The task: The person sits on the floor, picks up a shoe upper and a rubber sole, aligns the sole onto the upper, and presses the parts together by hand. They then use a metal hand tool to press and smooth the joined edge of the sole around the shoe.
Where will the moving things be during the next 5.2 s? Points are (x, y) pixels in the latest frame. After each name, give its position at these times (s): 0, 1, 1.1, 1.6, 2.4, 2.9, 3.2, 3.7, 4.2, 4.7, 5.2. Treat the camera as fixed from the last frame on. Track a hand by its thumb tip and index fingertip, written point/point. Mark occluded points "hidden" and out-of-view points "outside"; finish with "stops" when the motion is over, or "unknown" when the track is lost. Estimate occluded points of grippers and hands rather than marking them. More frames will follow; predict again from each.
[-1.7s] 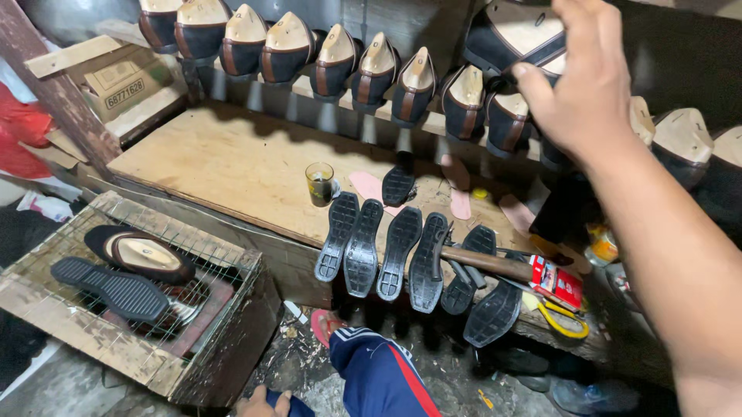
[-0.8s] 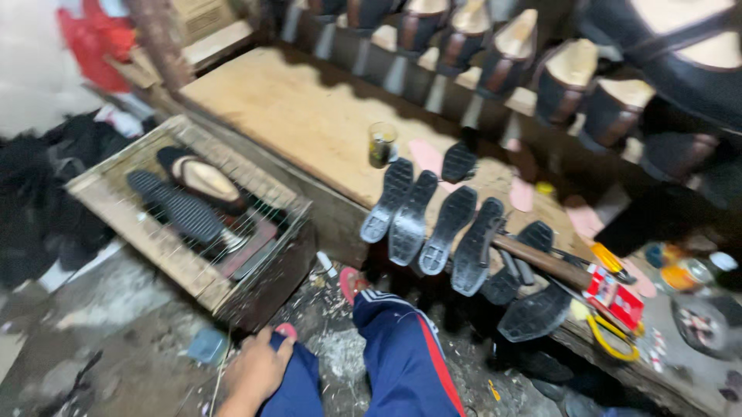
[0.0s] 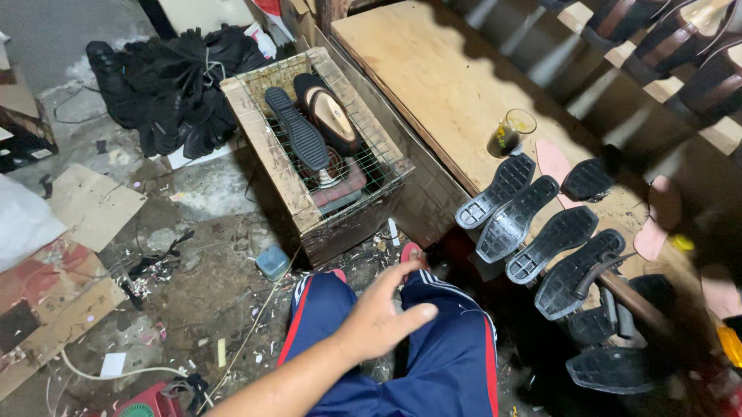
black strap shoe upper on last, pink underside: (327, 112) (327, 112) (325, 115) (308, 114) (313, 277) (300, 293) (277, 283) (263, 334) (278, 300) (303, 282) (291, 273)
black strap shoe upper on wooden last: hidden (401, 184) (414, 182) (389, 132) (323, 109) stops
black ribbed rubber sole: (297, 129) (297, 129) (297, 129) (297, 129) (297, 129) (293, 122) (317, 159) (469, 380) (453, 379) (462, 391) (462, 391)
left hand: (429, 311)/(418, 265) (368, 153)/(323, 77) (348, 97)/(297, 72) (295, 87)/(298, 77) (290, 250)/(319, 256) (277, 269)/(300, 272) (270, 267)/(303, 273) (261, 255)/(299, 271) (262, 266)/(282, 245) (296, 260)/(304, 232) (310, 263)/(330, 251)
right hand: (673, 305)/outside (408, 215)/(402, 200) (420, 205)/(411, 193) (378, 157)/(387, 138) (310, 138)/(331, 94) (303, 148)/(304, 132) (334, 156)/(332, 143) (446, 299)/(443, 290) (430, 390)/(462, 341) (505, 404)/(521, 387) outside

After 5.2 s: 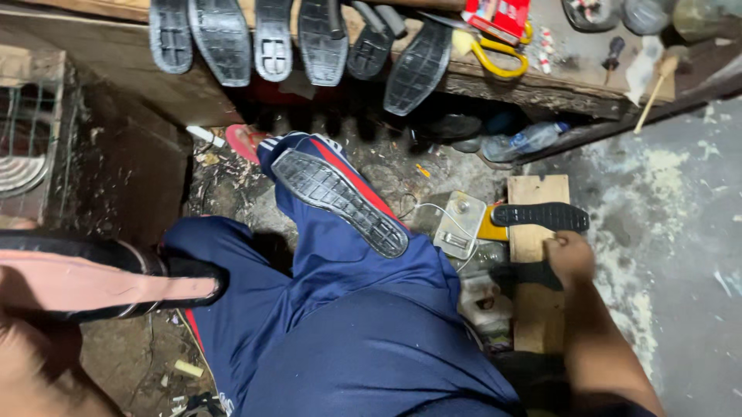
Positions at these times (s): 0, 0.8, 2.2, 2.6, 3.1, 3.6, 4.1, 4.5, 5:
black strap shoe upper on last, pink underside: (99, 278) (71, 294) (30, 341) (26, 342) (15, 331) (17, 317) (61, 289) (59, 295) outside
black ribbed rubber sole: (340, 202) (340, 202) hidden hidden hidden (307, 185) (277, 195) (192, 248) (131, 290)
black ribbed rubber sole: (540, 217) (530, 199) outside outside outside outside stops
left hand: (25, 270)/(43, 234) outside (2, 339)/outside outside outside outside (6, 271)/outside outside outside
right hand: (536, 222)/(550, 216) (505, 182)/(504, 176) outside outside outside (296, 202)/(303, 155) (262, 196)/(238, 184) (161, 253)/(119, 236) (160, 269)/(146, 254)

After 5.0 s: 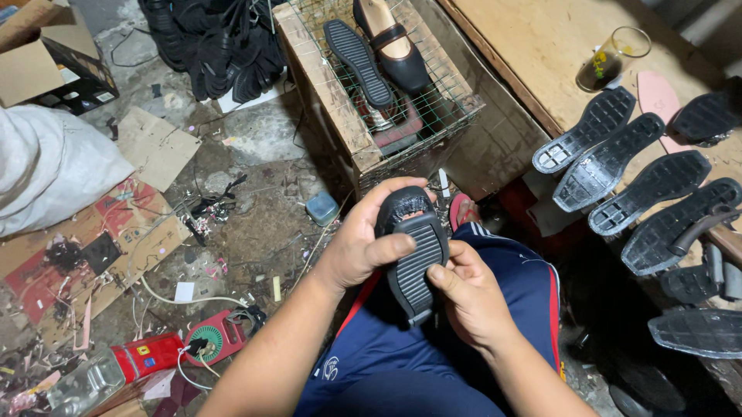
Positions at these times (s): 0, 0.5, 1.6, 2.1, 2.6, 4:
black strap shoe upper on last, pink underside: (405, 220) (407, 232) (406, 243) (392, 239) (366, 222) (461, 283)
black ribbed rubber sole: (416, 264) (413, 255) (409, 264) (398, 241) (374, 203) (458, 302)
left hand: (409, 242)/(422, 185) (421, 237)/(426, 193) (417, 235)/(415, 205) (393, 188)/(386, 170) (344, 135)/(350, 151) (406, 286)/(410, 258)
right hand: (435, 269)/(432, 250) (431, 263)/(428, 244) (426, 267)/(422, 249) (416, 272)/(417, 238) (405, 267)/(414, 221) (540, 326)/(545, 316)

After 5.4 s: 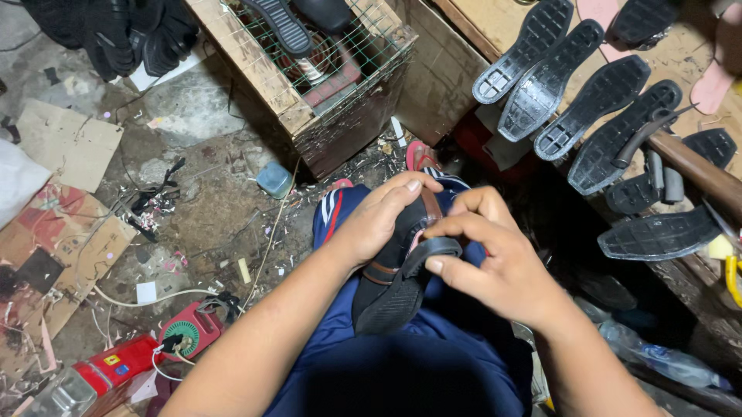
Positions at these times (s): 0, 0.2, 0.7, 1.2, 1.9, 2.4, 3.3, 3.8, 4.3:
black strap shoe upper on last, pink underside: (397, 257) (392, 256) (397, 258) (397, 258) (404, 246) (373, 230) stops
black ribbed rubber sole: (408, 281) (404, 280) (408, 279) (410, 280) (404, 283) (378, 251) (386, 248) (375, 250) (383, 249)
left hand: (414, 184)/(438, 191) (409, 187)/(432, 196) (416, 193)/(437, 202) (417, 202)/(435, 205) (432, 276)/(418, 192) (373, 263)/(367, 214) (351, 253)/(348, 220) (340, 253)/(341, 223) (349, 253)/(342, 225)
right hand: (434, 268)/(431, 237) (436, 275)/(439, 230) (441, 269)/(445, 240) (440, 267)/(445, 242) (431, 277)/(455, 239) (384, 261)/(389, 225) (359, 255)/(367, 237) (371, 262)/(377, 226) (357, 258)/(368, 239)

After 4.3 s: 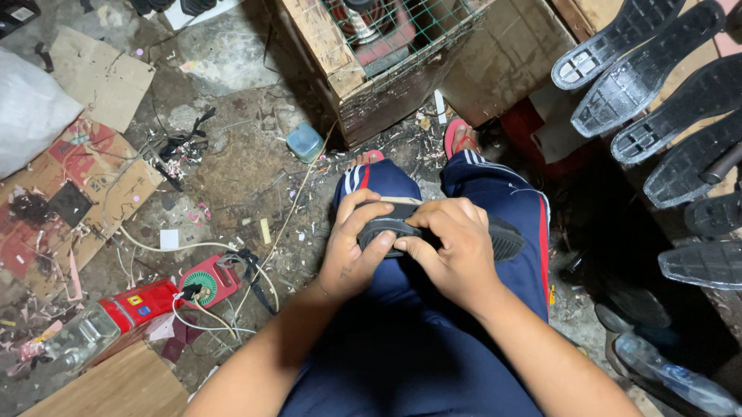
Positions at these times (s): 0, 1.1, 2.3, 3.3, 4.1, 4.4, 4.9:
black strap shoe upper on last, pink underside: (423, 222) (430, 215) (429, 216) (450, 217) (457, 222) (452, 226) (478, 213)
black ribbed rubber sole: (429, 239) (429, 236) (428, 237) (450, 240) (457, 244) (451, 250) (478, 229)
left hand: (390, 237)/(386, 207) (389, 228)/(389, 205) (417, 232)/(408, 211) (451, 235)/(440, 202) (452, 240)/(442, 213) (451, 250)/(442, 222) (475, 235)/(477, 173)
right hand: (399, 245)/(415, 226) (446, 233)/(461, 226) (434, 232)/(444, 224) (465, 235)/(477, 227) (476, 242)/(492, 229) (473, 249)/(503, 227) (488, 260)/(552, 227)

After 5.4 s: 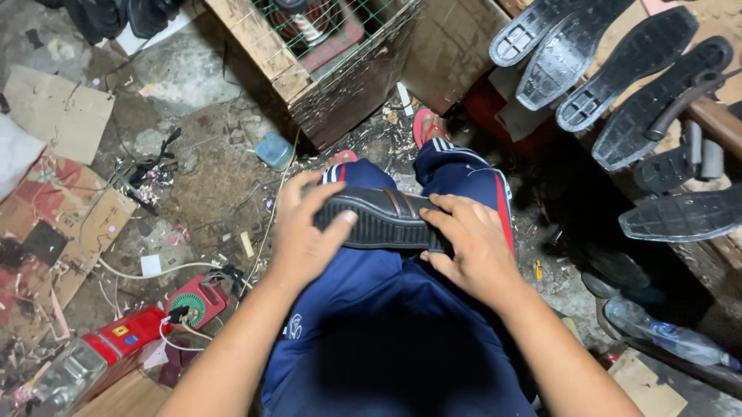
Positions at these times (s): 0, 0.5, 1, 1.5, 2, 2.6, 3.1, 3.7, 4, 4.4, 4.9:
black strap shoe upper on last, pink underside: (383, 208) (398, 214) (399, 202) (401, 200) (402, 199) (405, 199) (405, 201) (403, 201) stops
black ribbed rubber sole: (383, 233) (394, 238) (393, 221) (395, 221) (396, 218) (392, 212) (393, 215) stops
left hand: (349, 217)/(338, 185) (383, 239)/(385, 226) (397, 215)/(400, 196) (392, 224)/(391, 209) (398, 217)/(406, 199) (403, 216)/(406, 207) (407, 220)/(425, 198) (422, 230)/(425, 203) (423, 226)/(419, 219) (426, 226)/(421, 217) (433, 224)/(428, 209)
right hand: (428, 260)/(429, 211) (414, 242)/(421, 233) (414, 226)/(420, 202) (417, 226)/(424, 210) (414, 215)/(425, 210) (415, 217)/(429, 195) (437, 239)/(450, 209) (431, 232)/(446, 219) (432, 233)/(444, 219) (441, 238)/(457, 211) (443, 227)/(453, 213)

